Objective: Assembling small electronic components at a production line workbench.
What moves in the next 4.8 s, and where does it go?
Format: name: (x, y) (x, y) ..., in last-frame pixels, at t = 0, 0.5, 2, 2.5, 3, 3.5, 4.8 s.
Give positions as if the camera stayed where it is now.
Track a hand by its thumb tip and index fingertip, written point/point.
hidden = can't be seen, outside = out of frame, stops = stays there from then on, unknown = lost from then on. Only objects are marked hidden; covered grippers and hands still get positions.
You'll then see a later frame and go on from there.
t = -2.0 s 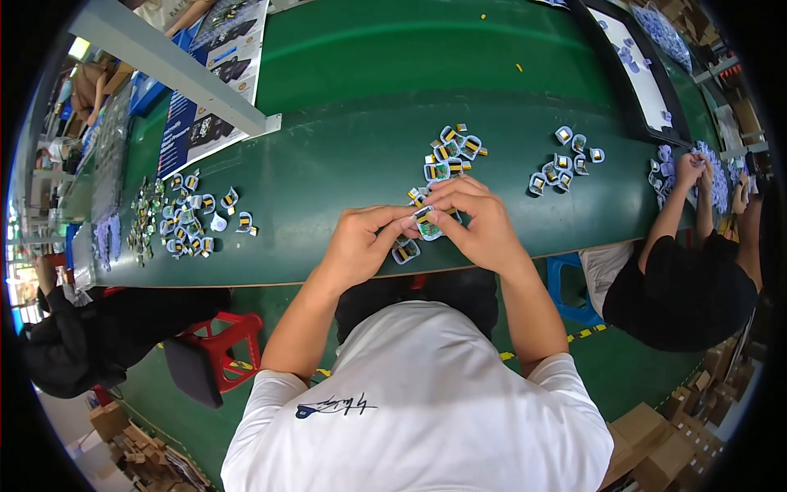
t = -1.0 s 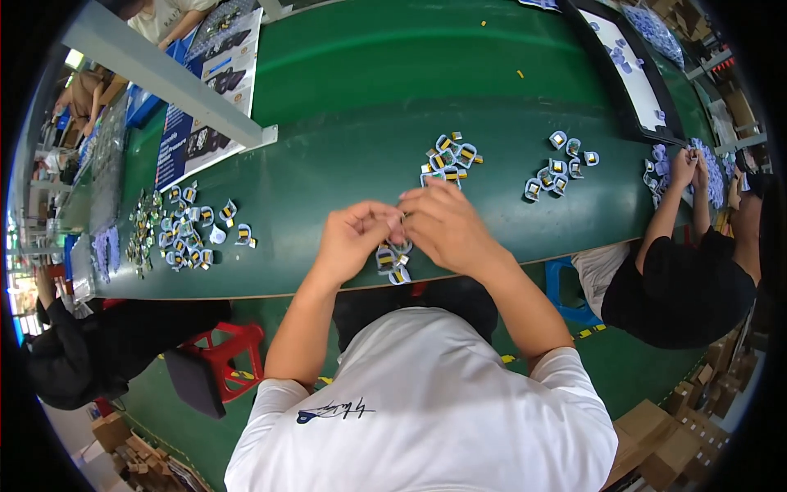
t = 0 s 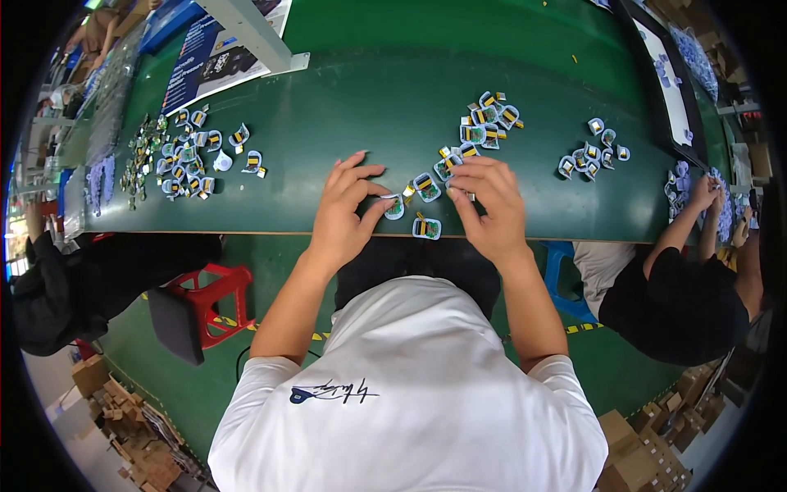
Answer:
light blue casing with circuit board: (393, 207) (430, 184) (430, 176) (419, 157) (412, 130) (427, 134) (447, 158)
small yellow backing strip: hidden hidden hidden (489, 43) (563, 26) stops
left hand: (386, 203)/(384, 192) (416, 176)/(420, 167) (416, 175)/(421, 166) (407, 158)/(411, 147) (399, 135)/(407, 125) (406, 134)/(420, 124) (430, 155)/(440, 144)
right hand: (455, 192)/(455, 181) (441, 185)/(438, 161) (433, 179)/(435, 171) (493, 51)/(488, 37) (484, 101)/(480, 77) (459, 145)/(458, 115) (455, 160)/(458, 152)

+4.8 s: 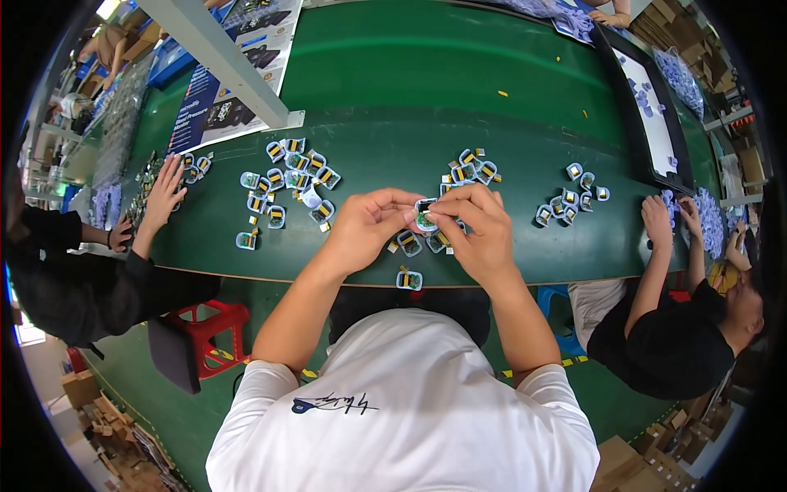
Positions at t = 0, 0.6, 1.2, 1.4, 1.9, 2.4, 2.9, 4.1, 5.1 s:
light blue casing with circuit board: (409, 280) (409, 280) (409, 280) (409, 280) (409, 280) (409, 280) (409, 280) (405, 263) (427, 228)
light blue casing with circuit board: (425, 216) (421, 210) (415, 214) (419, 213) (414, 204) (419, 205) (412, 199) (540, 197) (540, 197)
left hand: (412, 212)/(422, 201) (409, 212)/(414, 197) (404, 219)/(408, 205) (406, 219)/(410, 207) (398, 208)/(399, 195) (405, 213)/(410, 204) (397, 206)/(397, 190) (402, 262)/(392, 258) (404, 230)/(411, 223)
right hand: (434, 217)/(436, 209) (432, 225)/(435, 208) (423, 232)/(426, 217) (422, 232)/(424, 217) (433, 225)/(436, 192) (417, 229)/(421, 214) (440, 217)/(435, 185) (459, 229)/(460, 207) (411, 269)/(408, 238)

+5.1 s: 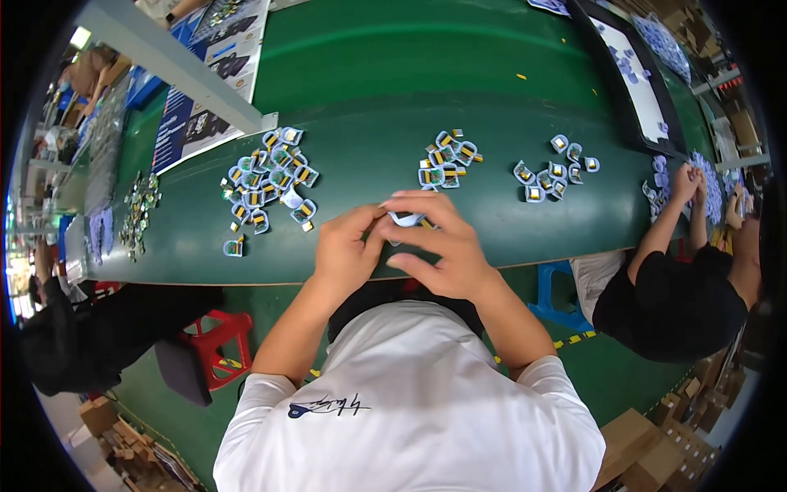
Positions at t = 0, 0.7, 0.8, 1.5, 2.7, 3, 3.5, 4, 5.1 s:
light blue casing with circuit board: (405, 218) (404, 218) (404, 218) (400, 215) (420, 227) (421, 229) (421, 231) (416, 233) (386, 206)
left hand: (386, 222)/(392, 214) (390, 214)/(401, 197) (391, 214)/(401, 196) (396, 213)/(404, 211) (403, 221)/(412, 212) (401, 225)/(412, 217) (401, 230)/(410, 220) (401, 230)/(406, 221) (375, 208)/(377, 195)
right hand: (394, 260)/(386, 230) (409, 237)/(412, 204) (409, 238)/(412, 205) (408, 231)/(405, 211) (425, 216)/(428, 213) (423, 219)/(424, 216) (420, 221)/(422, 220) (416, 226)/(417, 223) (470, 74)/(468, 58)

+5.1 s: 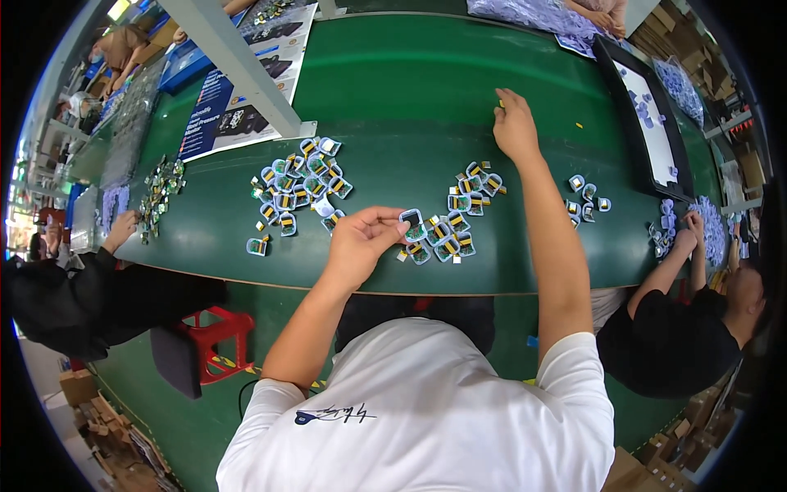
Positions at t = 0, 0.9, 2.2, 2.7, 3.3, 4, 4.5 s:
light blue casing with circuit board: (413, 225) (421, 221) (428, 229) (430, 232) (428, 223) (425, 220) (425, 215)
left hand: (401, 226)/(403, 214) (409, 224)/(415, 208) (414, 232)/(424, 218) (417, 235)/(426, 220) (414, 228)/(422, 209) (414, 228)/(421, 211) (411, 219)/(416, 199)
right hand: (496, 107)/(496, 91) (445, 216)/(443, 212) (437, 234)/(439, 225) (437, 234)/(440, 227) (442, 236)/(441, 219) (429, 238)/(432, 224) (446, 234)/(443, 206)

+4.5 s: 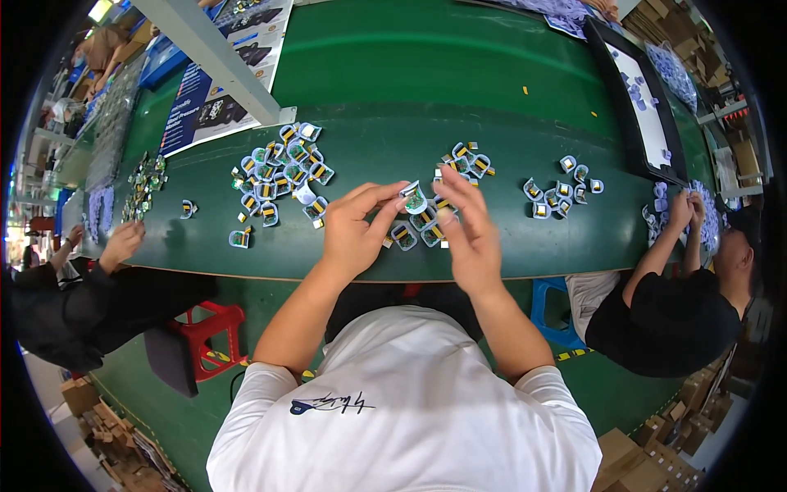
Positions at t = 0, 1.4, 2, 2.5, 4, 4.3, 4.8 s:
light blue casing with circuit board: (413, 199) (541, 185) stops
light blue casing with circuit board: (403, 235) (417, 219) (420, 218) (419, 220) (426, 225) (433, 229) (430, 231)
left hand: (398, 203)/(403, 182) (407, 223)/(409, 215) (405, 212)/(412, 199) (405, 215)/(416, 200) (419, 225)/(422, 217) stops
right hand: (435, 218)/(432, 189) (425, 221)/(424, 206) (419, 244)/(422, 213) (420, 240)/(431, 204) (435, 219)/(435, 211) (436, 222)/(438, 219) (433, 225)/(434, 222)

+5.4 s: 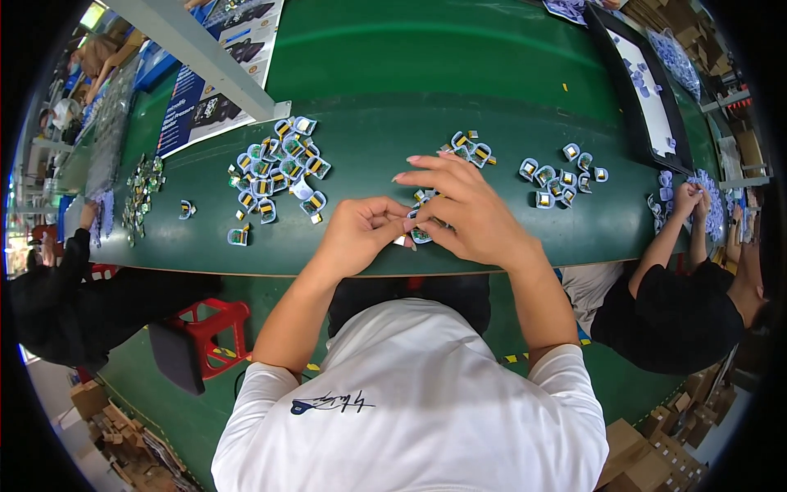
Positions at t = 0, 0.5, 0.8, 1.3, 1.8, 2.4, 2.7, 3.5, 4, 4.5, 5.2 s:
light blue casing with circuit board: (418, 226) (389, 206) (389, 193) (397, 190) (402, 192) (414, 209) (416, 210) (415, 213) (413, 207) (412, 202) (399, 191)
left hand: (409, 223)/(413, 219) (379, 206)/(381, 200) (377, 194)/(380, 188) (387, 190)/(389, 178) (393, 196)/(398, 184) (406, 207)/(412, 192) (403, 210)/(411, 195) (402, 212)/(408, 202) (403, 212)/(405, 201) (403, 211)/(404, 197) (389, 201)/(385, 190)
right hand: (425, 226)/(425, 221) (471, 70)/(466, 55) (434, 137)/(426, 128) (397, 218)/(389, 200) (405, 224)/(407, 215) (422, 209)/(424, 204) (419, 217)/(420, 212) (422, 213)/(422, 204) (433, 215)/(432, 199) (423, 217)/(421, 202) (395, 240)/(398, 193)

